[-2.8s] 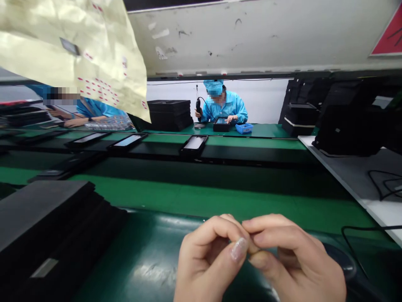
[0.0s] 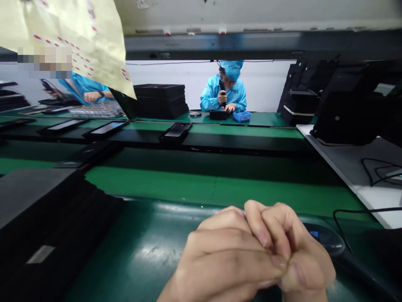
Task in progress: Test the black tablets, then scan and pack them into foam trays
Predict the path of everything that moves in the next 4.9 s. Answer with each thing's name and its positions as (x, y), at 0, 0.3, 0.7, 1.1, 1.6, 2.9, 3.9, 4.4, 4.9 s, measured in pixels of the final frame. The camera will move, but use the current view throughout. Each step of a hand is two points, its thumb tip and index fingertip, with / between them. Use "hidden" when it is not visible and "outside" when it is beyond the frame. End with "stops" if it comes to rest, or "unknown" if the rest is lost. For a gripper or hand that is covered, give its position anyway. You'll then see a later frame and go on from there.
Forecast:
right hand: outside/(290, 260) (273, 295)/(290, 265) outside/(289, 273) outside/(293, 279) (265, 292)/(292, 285) (256, 267)/(289, 295) (262, 258)/(263, 255) (264, 259)/(265, 264) (260, 265)/(259, 265)

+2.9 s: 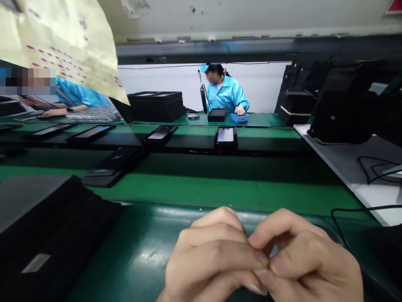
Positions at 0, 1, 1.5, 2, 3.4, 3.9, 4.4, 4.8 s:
black tablet: (114, 161) (114, 161) (114, 161) (114, 161) (148, 166) (178, 209) (233, 266) (237, 273)
black foam pad: (114, 169) (114, 169) (114, 169) (114, 169) (149, 174) (180, 234) (250, 282) (252, 300)
left hand: (268, 292)/(272, 278) (249, 247)/(254, 275) (248, 254)/(262, 270) (251, 257)/(254, 285) (145, 181)/(141, 186) (199, 239)/(198, 235) unknown
right hand: (250, 270)/(281, 297) (255, 261)/(254, 258) (257, 262)/(257, 267) (254, 267)/(251, 268) (221, 228)/(221, 228) (219, 212)/(227, 197) (260, 244)/(250, 230) (243, 238)/(240, 223)

